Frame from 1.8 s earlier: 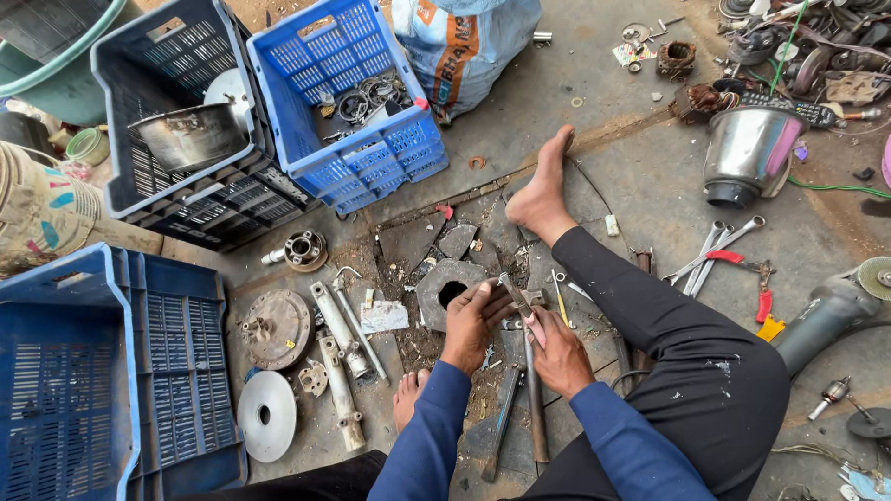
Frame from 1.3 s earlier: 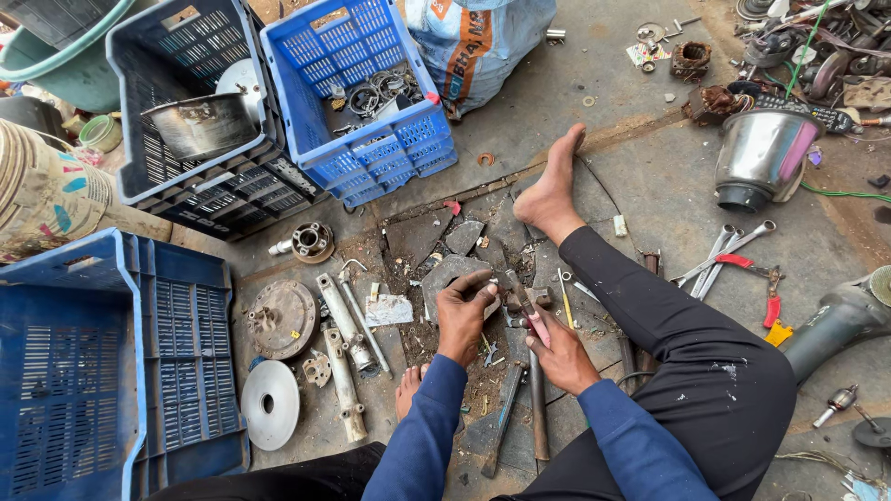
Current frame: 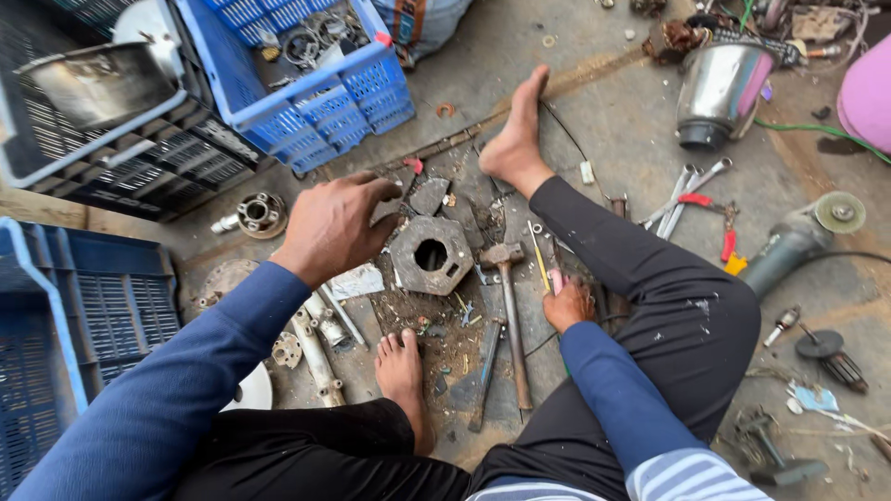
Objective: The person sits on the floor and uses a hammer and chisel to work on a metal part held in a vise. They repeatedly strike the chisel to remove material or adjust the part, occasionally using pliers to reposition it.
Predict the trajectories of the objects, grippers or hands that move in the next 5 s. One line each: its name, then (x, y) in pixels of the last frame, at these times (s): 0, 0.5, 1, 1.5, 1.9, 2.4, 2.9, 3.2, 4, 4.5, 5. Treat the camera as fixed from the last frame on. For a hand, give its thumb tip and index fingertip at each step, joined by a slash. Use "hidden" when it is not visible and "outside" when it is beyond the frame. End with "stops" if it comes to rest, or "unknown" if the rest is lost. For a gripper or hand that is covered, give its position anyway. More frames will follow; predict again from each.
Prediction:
small shiny metal part: hidden hidden hidden hidden (489, 316) (485, 323) (437, 278) (447, 268) (460, 254) stops
left hand: (397, 223)/(395, 194) (418, 259)/(416, 234) (414, 268)/(414, 247) (409, 277)/(409, 254) (438, 307)/(447, 278) (470, 329)/(493, 300) (435, 291)/(443, 269) (442, 279)/(449, 262) (448, 273)/(448, 256) stops
right hand: (550, 293)/(571, 282) (556, 303)/(580, 277) (511, 340)/(512, 328) (512, 343)/(519, 339) (503, 313)/(503, 321) (504, 307)/(506, 319) (511, 282)/(510, 280) (505, 279)/(506, 275) (491, 270)/(494, 264) stops

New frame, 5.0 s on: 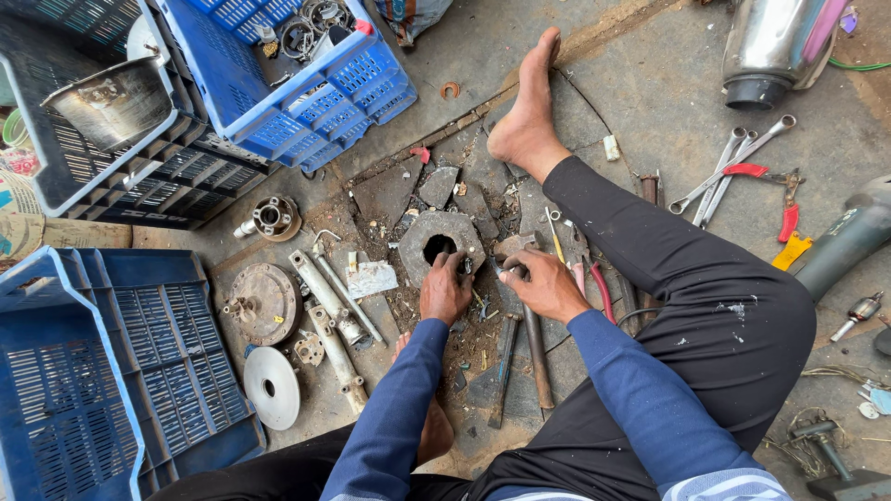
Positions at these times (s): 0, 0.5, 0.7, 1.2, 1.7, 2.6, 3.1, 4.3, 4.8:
steel chisel: (504, 369) (502, 366) (499, 366) (440, 257) (430, 250) (437, 256) (433, 261) (417, 265) (418, 262)
left hand: (468, 278)/(462, 253) (519, 361)/(492, 354) (508, 361)/(493, 346) (455, 263)/(441, 247) (454, 252)/(437, 243) (460, 255)/(446, 250) (458, 261)/(444, 257) (435, 264)/(420, 260) (434, 262)/(421, 258)
right hand: (502, 277)/(509, 267) (510, 267)/(517, 260) (511, 267)/(519, 260) (517, 257)/(526, 250) (516, 257)/(524, 250) (516, 256)/(523, 251) (515, 262)/(524, 258) (453, 275)/(462, 260) (453, 275)/(462, 260)

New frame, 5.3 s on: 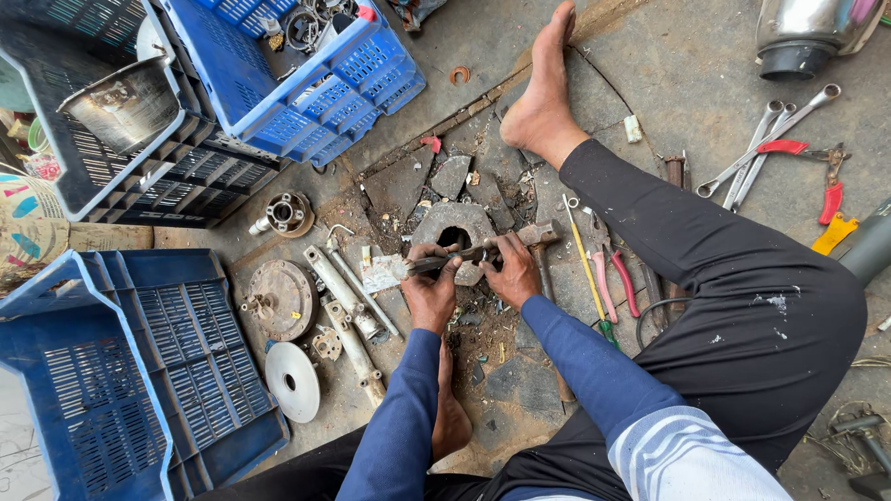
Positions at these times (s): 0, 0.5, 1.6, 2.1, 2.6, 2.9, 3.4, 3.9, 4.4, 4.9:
hammer with rusty head and long handle: (547, 294) (547, 294) (547, 294) (547, 294) (547, 294) (547, 294) (547, 294) (549, 301) (551, 300) (562, 306)
steel chisel: (443, 260) (442, 263) (439, 272) (441, 270) (448, 268) stops
left hand: (460, 259)/(444, 255) (463, 261)/(449, 260) (466, 263)/(452, 264) (469, 263)/(454, 263) (474, 261)/(461, 260) stops
right hand: (485, 266)/(491, 249) (484, 266)/(489, 249) (481, 271)/(486, 251) (481, 270)/(486, 250) (481, 270)/(485, 247) (480, 269)/(487, 249) (482, 271)/(490, 253) (544, 272)/(567, 249) (539, 285)/(558, 280) (537, 289)/(553, 275)

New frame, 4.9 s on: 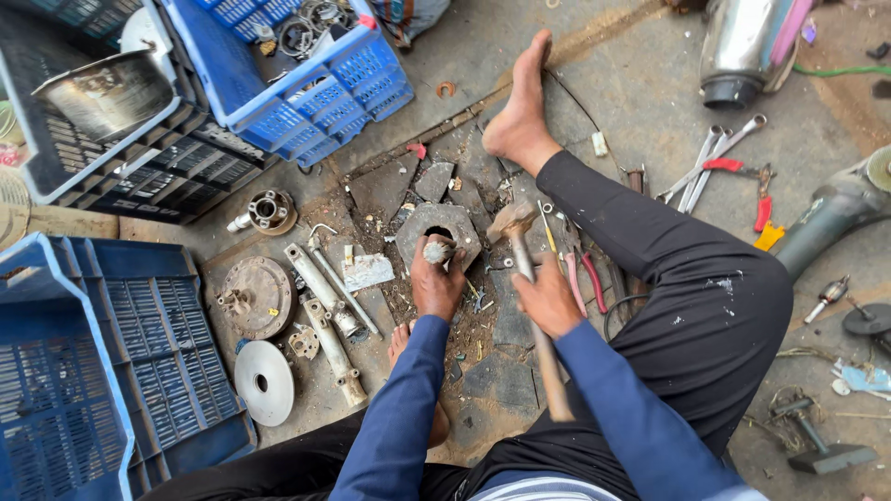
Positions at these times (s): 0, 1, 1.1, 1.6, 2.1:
hammer with rusty head and long handle: (533, 299) (563, 302) (568, 298) (539, 301) (525, 303)
steel chisel: (440, 253) (426, 251) (416, 246) (452, 310) (452, 284)
left hand: (459, 250)/(449, 245) (450, 253)/(437, 246) (442, 252)/(431, 245) (450, 297)/(449, 295) (427, 277)/(427, 272)
right hand: (514, 276)/(528, 264) (545, 299)/(548, 241) (544, 291)/(551, 242) (523, 279)/(533, 286) (512, 295)/(501, 296)

